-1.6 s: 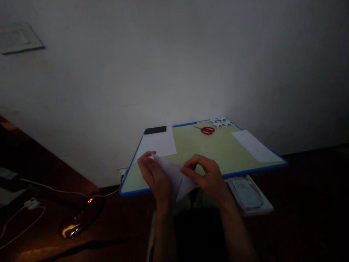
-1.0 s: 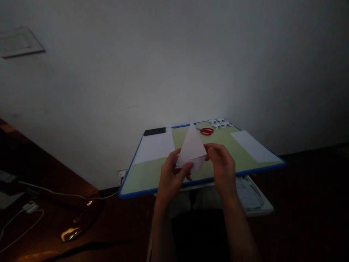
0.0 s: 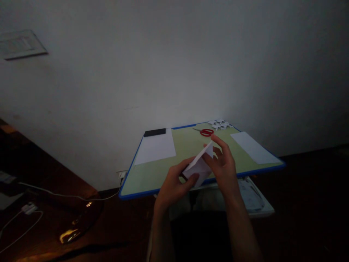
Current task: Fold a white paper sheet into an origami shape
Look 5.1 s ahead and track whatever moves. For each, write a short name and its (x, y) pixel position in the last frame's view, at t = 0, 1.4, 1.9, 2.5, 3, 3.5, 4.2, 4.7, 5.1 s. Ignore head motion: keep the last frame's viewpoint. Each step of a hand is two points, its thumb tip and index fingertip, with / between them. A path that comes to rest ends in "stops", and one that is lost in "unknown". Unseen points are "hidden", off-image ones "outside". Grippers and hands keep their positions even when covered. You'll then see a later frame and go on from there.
folded white origami paper: (200, 164) (189, 161) (190, 161) (189, 163) (201, 152) (203, 157) (204, 154) (204, 153) (205, 164)
left hand: (198, 176)/(200, 159) (191, 159)/(189, 165) (190, 160)/(188, 158) (174, 153)/(184, 154) (204, 163)/(200, 160) (196, 160)/(198, 163) (198, 160)/(200, 164) (198, 161)/(201, 169) (197, 163)/(200, 173)
right hand: (202, 153)/(211, 137) (194, 168)/(188, 157) (195, 162)/(188, 159) (193, 161)/(190, 153) (206, 153)/(209, 142) (202, 160)/(211, 137) (203, 156)/(211, 134) (202, 157)/(211, 136) (204, 156)/(203, 156)

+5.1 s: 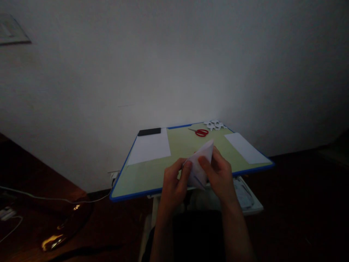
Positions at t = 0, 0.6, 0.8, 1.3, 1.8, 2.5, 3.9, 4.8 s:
folded white origami paper: (199, 164) (205, 169) (203, 173) (199, 183) (196, 183) (198, 180) (200, 180) (197, 176)
left hand: (191, 163)/(194, 173) (197, 165)/(199, 176) (196, 168)/(196, 179) (193, 177)/(196, 182) (190, 176)/(192, 181) (192, 173)/(195, 178) (193, 170)/(196, 175) (189, 166)/(193, 170)
right hand: (198, 156)/(197, 156) (217, 148)/(216, 142) (214, 163)/(217, 155) (212, 182)/(217, 183) (211, 185)/(214, 181) (210, 174)/(217, 176) (221, 158)/(220, 154) (196, 167)/(200, 164)

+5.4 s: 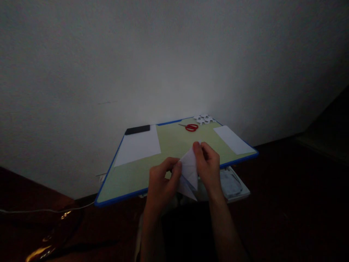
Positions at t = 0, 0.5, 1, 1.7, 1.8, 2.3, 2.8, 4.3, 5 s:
folded white origami paper: (189, 170) (190, 171) (191, 167) (188, 160) (187, 158) (187, 157) (187, 153) (192, 165) (186, 152)
left hand: (180, 164)/(185, 168) (182, 162)/(186, 167) (182, 162)/(186, 165) (179, 158)/(180, 157) (177, 157)/(177, 155) (177, 157)/(178, 155) (184, 158)/(183, 161) (188, 164)/(186, 173) (185, 162)/(186, 161)
right hand: (194, 142)/(198, 158) (201, 142)/(199, 157) (200, 142)/(197, 147) (198, 143)/(193, 151) (194, 145)/(194, 161) (193, 145)/(196, 163) (197, 144)/(197, 161) (208, 142)/(207, 145) (174, 160)/(189, 134)

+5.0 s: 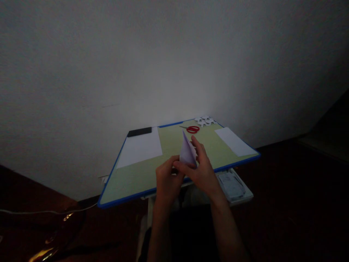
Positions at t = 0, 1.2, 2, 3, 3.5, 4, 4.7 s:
folded white origami paper: (188, 154) (178, 148) (175, 159) (173, 159) (171, 159) (178, 158) (181, 165)
left hand: (186, 164)/(187, 163) (180, 154)/(171, 157) (177, 154)/(173, 154) (178, 156)/(168, 149) (178, 157)/(168, 150) (182, 164)/(175, 150) (185, 165)/(179, 151)
right hand: (175, 162)/(191, 136) (188, 150)/(194, 142) (182, 155)/(181, 152) (181, 160)/(180, 153) (182, 159)/(175, 144) (187, 156)/(180, 144) (188, 158)/(180, 142)

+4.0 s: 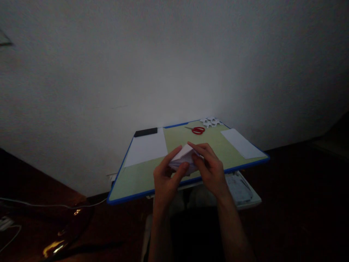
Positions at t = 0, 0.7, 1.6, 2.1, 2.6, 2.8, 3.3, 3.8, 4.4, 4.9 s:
folded white origami paper: (184, 158) (188, 164) (185, 165) (185, 165) (184, 165) (185, 165) (186, 162) (186, 163) (186, 164) (187, 160)
left hand: (189, 164)/(181, 149) (192, 165)/(186, 151) (190, 166)/(185, 150) (189, 166)/(184, 151) (188, 165)/(183, 150) (188, 165)/(183, 150) (187, 163)/(181, 152) (180, 158)/(182, 153) (185, 166)/(183, 158) (181, 161)/(182, 157)
right hand: (194, 156)/(187, 144) (194, 158)/(187, 142) (193, 159)/(184, 145) (193, 159)/(184, 147) (192, 162)/(184, 149) (194, 161)/(184, 150) (194, 159)/(188, 148) (195, 159)/(188, 149) (193, 160)/(184, 154) (193, 161)/(190, 147)

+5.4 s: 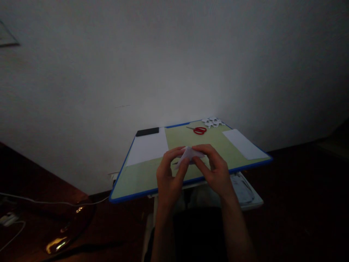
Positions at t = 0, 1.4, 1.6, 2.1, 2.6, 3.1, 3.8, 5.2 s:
folded white origami paper: (189, 156) (189, 154) (189, 155) (189, 155) (189, 163) (194, 162) (191, 168) (195, 156)
left hand: (188, 160)/(185, 153) (190, 160)/(191, 157) (189, 161)/(190, 157) (188, 160)/(189, 158) (190, 162)/(187, 158) (187, 164)/(186, 156) (185, 160)/(186, 161) (186, 162)/(185, 160)
right hand: (195, 158)/(192, 150) (194, 157)/(194, 156) (193, 158)/(193, 156) (191, 160)/(191, 158) (192, 160)/(191, 160) (201, 151)/(201, 154) (193, 157)/(196, 153) (189, 164)/(190, 153)

